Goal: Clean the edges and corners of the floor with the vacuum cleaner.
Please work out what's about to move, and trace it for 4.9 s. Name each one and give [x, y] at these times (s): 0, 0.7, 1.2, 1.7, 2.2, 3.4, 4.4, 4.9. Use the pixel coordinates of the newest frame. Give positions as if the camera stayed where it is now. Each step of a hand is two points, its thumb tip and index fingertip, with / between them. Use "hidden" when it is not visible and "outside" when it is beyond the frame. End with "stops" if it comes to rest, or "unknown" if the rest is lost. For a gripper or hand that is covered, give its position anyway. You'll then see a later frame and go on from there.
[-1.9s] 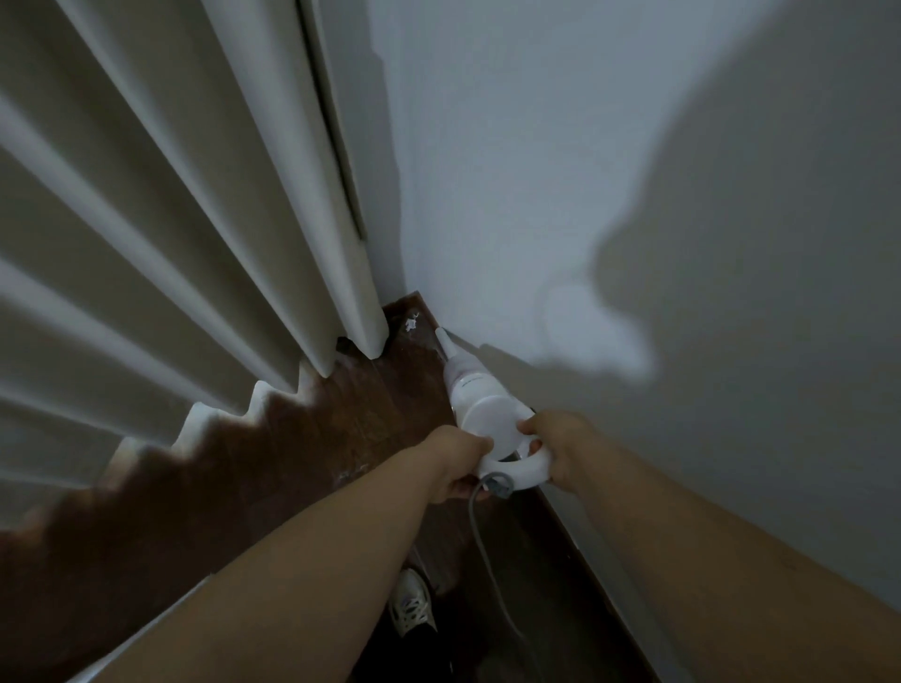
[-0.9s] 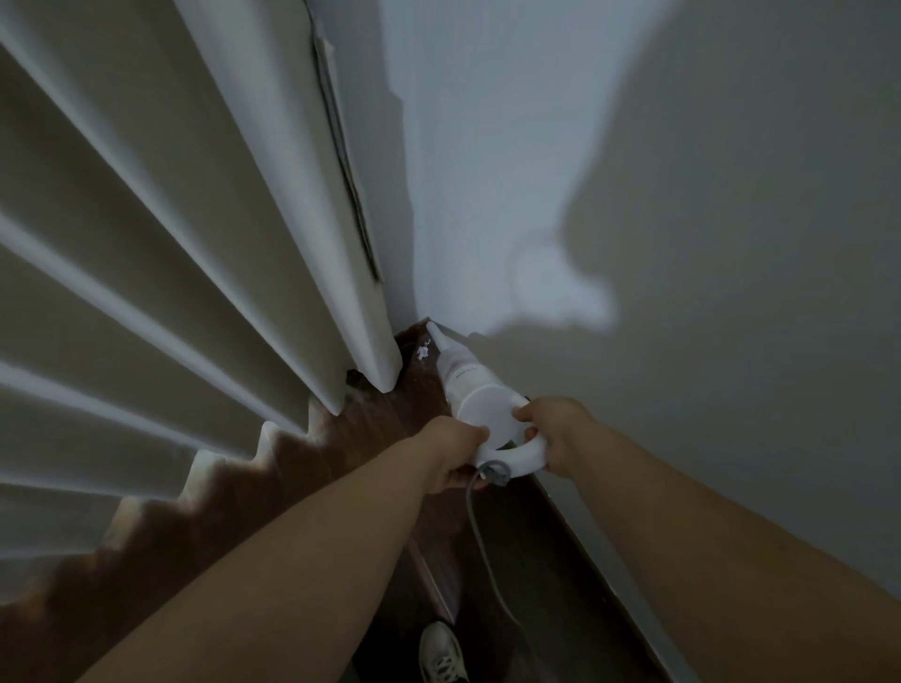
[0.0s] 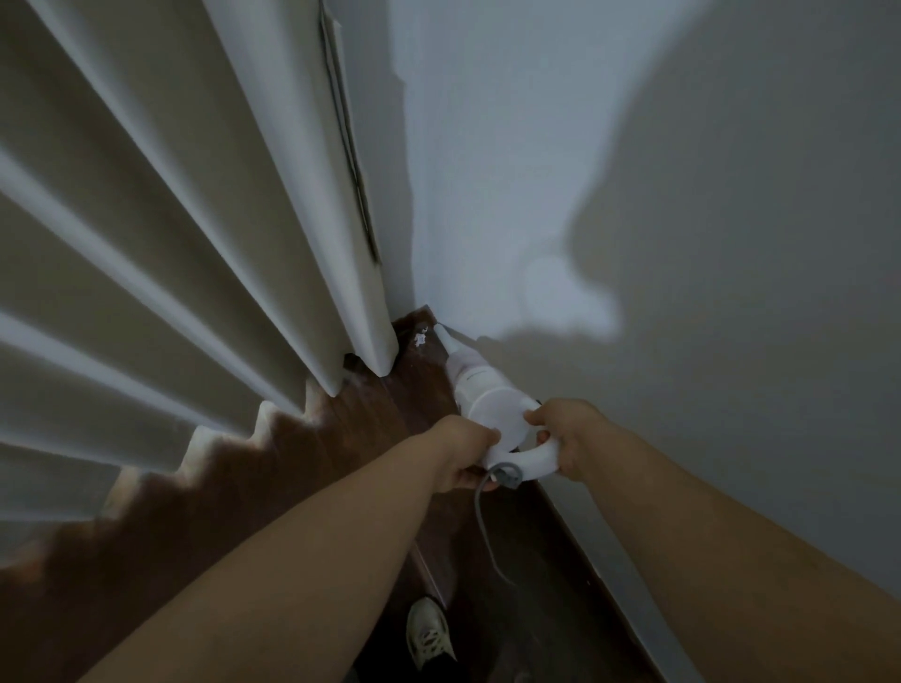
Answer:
white handheld vacuum cleaner: [493, 408] [659, 637] outside [651, 682] [589, 568] [468, 402] [413, 377] [427, 407]
left hand: [498, 434]/[491, 438] outside/[653, 664] outside outside [603, 608]/[587, 607] [473, 423]/[467, 430] [412, 398]/[410, 405] [426, 431]/[420, 438]
right hand: [526, 418]/[527, 419] [706, 650]/[711, 650] outside outside [634, 591]/[631, 578] [496, 412]/[498, 411] [437, 389]/[445, 391] [450, 417]/[459, 418]

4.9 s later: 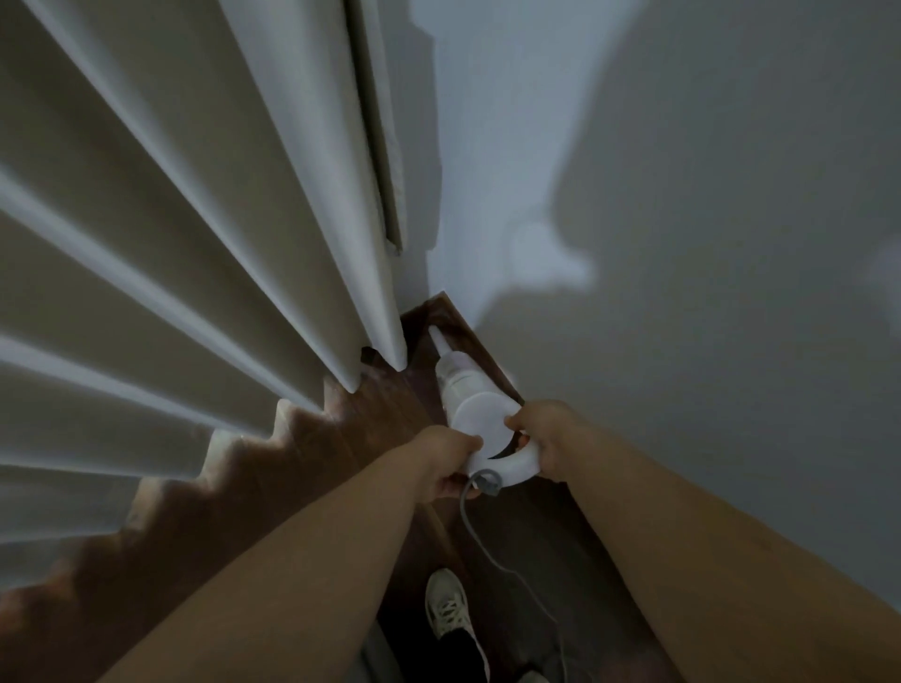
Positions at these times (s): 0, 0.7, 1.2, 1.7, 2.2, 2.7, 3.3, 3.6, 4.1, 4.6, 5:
white handheld vacuum cleaner: [479, 414] [539, 460] [492, 414] [531, 473] [545, 463] [476, 374] [436, 394] [434, 404] [480, 363] [444, 363] [420, 382]
left hand: [482, 443]/[472, 449] [550, 495]/[538, 494] [501, 445]/[492, 450] [544, 513]/[531, 508] [550, 493]/[535, 496] [477, 401]/[470, 413] [440, 429]/[438, 437] [437, 430]/[431, 439] [478, 391]/[471, 403] [438, 390]/[436, 396] [412, 410]/[406, 415]
right hand: [506, 424]/[513, 423] [571, 474]/[574, 465] [524, 425]/[531, 421] [565, 481]/[568, 471] [569, 474]/[574, 467] [498, 386]/[506, 387] [461, 412]/[467, 410] [460, 408]/[465, 406] [499, 374]/[504, 374] [463, 372]/[474, 370] [434, 390]/[445, 385]

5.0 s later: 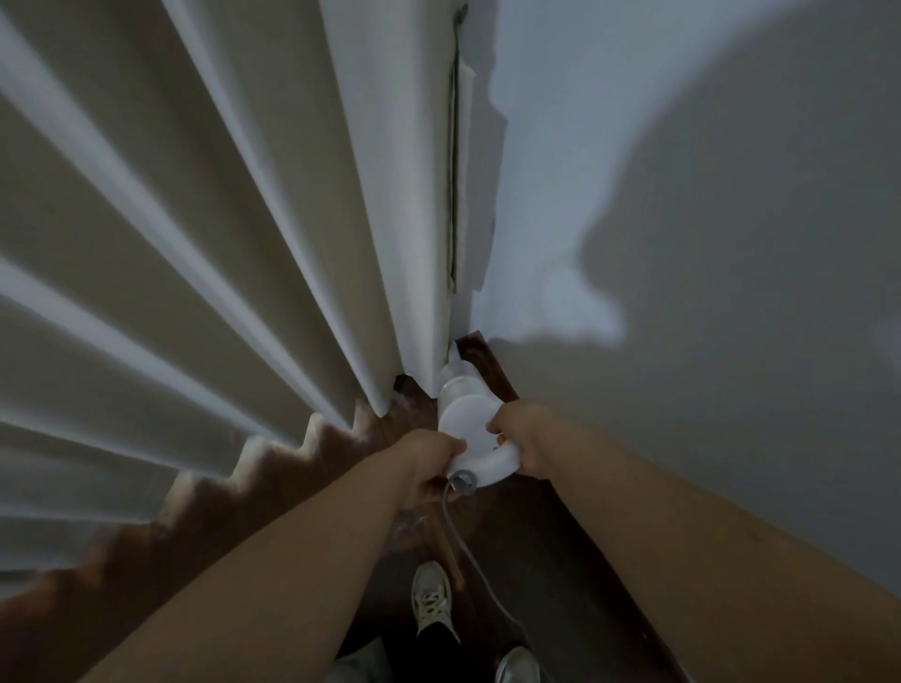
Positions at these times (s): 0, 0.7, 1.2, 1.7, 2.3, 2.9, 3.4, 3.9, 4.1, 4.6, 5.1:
white handheld vacuum cleaner: [470, 418] [441, 443] [458, 442] [502, 419] [479, 440] [579, 610] outside outside outside outside hidden
left hand: [462, 443]/[453, 447] [435, 473]/[425, 474] [456, 471]/[444, 473] [499, 440]/[489, 449] [484, 473]/[473, 472] [601, 665]/[583, 655] outside outside outside outside unknown
right hand: [484, 427]/[492, 424] [464, 448]/[469, 442] [479, 444]/[484, 442] [523, 425]/[526, 426] [505, 452]/[511, 447] [619, 628]/[615, 614] outside outside outside outside unknown

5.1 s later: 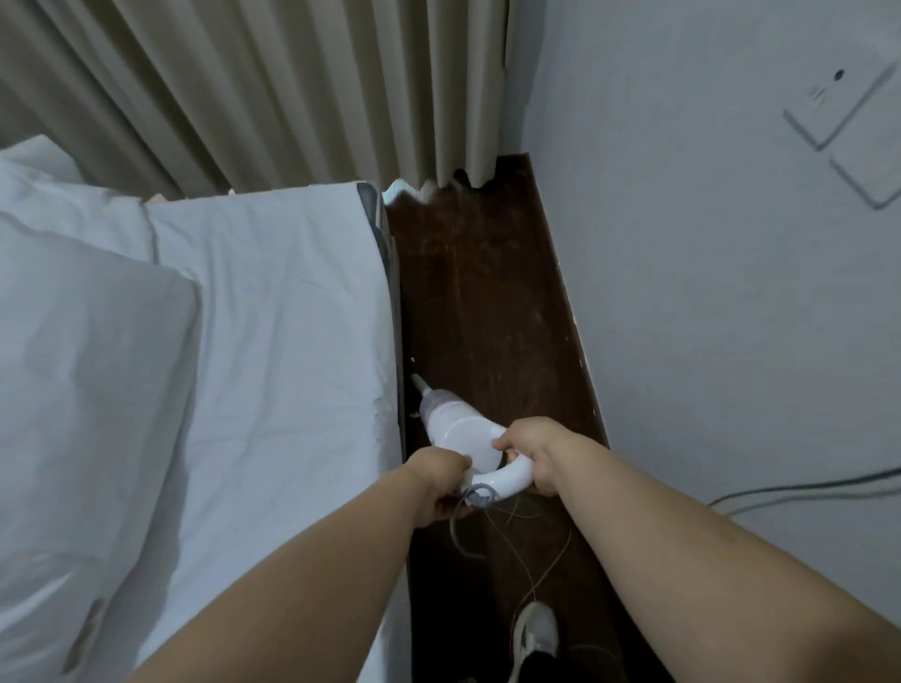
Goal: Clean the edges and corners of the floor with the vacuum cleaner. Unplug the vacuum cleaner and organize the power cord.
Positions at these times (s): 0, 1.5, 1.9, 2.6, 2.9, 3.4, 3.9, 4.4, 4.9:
white handheld vacuum cleaner: [466, 437] outside [682, 648] [595, 389] [593, 363] [619, 342] [663, 422] [705, 505] [639, 508]
left hand: [470, 462]/[470, 470] outside [668, 679]/[642, 671] [584, 402]/[574, 416] [585, 376]/[572, 388] [609, 359]/[601, 372] [657, 430]/[644, 440] [686, 514]/[667, 509] [634, 481]/[621, 496]
right hand: [492, 450]/[493, 453] outside [710, 681]/[711, 674] [607, 400]/[607, 409] [605, 374]/[607, 383] [633, 359]/[635, 365] [684, 438]/[680, 434] [734, 506]/[724, 509] [643, 512]/[632, 518]

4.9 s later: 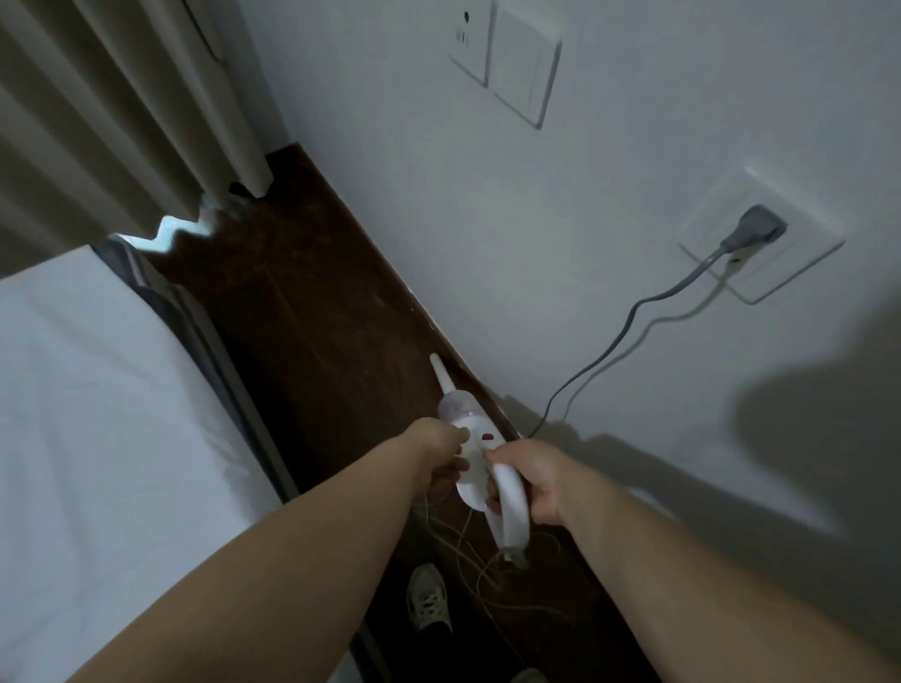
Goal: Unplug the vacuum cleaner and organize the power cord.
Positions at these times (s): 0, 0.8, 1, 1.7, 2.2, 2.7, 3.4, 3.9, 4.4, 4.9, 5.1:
white handheld vacuum cleaner: [480, 453] [493, 448] [492, 440] [488, 412] [466, 413] [447, 391] [483, 373] [481, 386] [521, 464] outside outside
grey power plug with cord: [755, 228] [755, 228] [755, 228] [755, 228] [755, 228] [755, 228] [765, 225] [660, 253] [720, 405] outside outside
left hand: [467, 433]/[465, 450] [505, 445]/[498, 463] [508, 429]/[502, 457] [523, 408]/[533, 424] [480, 365]/[485, 378] [471, 334]/[472, 348] [520, 316]/[510, 327] [515, 328]/[507, 339] [525, 400]/[542, 419] outside outside
right hand: [480, 458]/[480, 464] [496, 472]/[487, 477] [495, 456]/[489, 464] [497, 433]/[484, 412] [573, 369]/[576, 365] [651, 269]/[658, 289] [755, 219]/[739, 223] [654, 243]/[636, 266] [689, 389]/[711, 404] outside outside

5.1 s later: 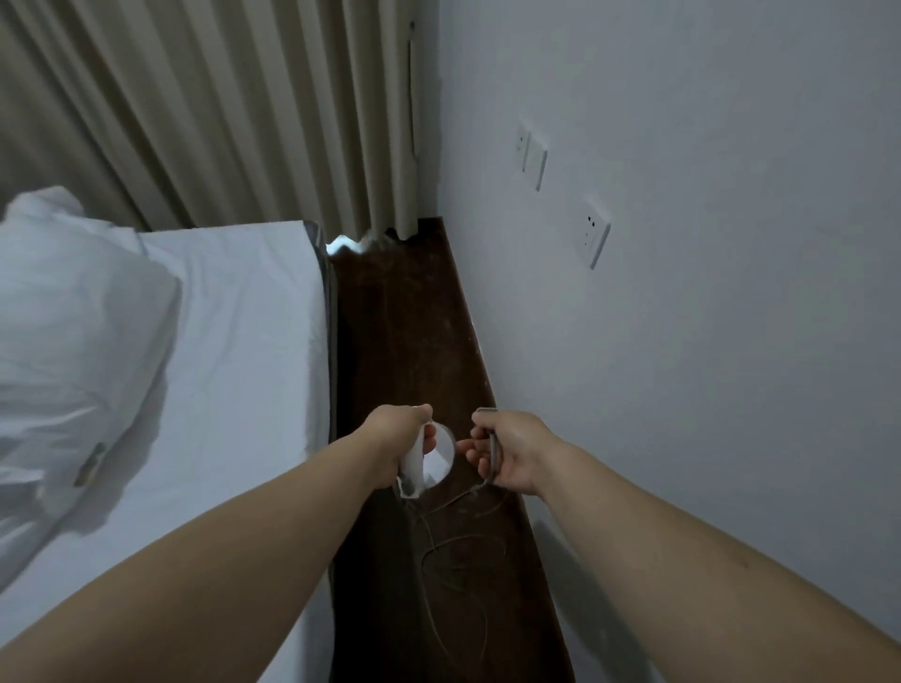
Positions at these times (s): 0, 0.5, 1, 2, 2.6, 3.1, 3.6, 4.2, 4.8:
white handheld vacuum cleaner: [425, 455] outside outside hidden hidden hidden hidden hidden hidden
grey power plug with cord: [489, 420] outside outside hidden hidden hidden hidden hidden hidden
left hand: [430, 409]/[431, 425] outside outside unknown
right hand: [476, 417]/[472, 432] outside outside unknown

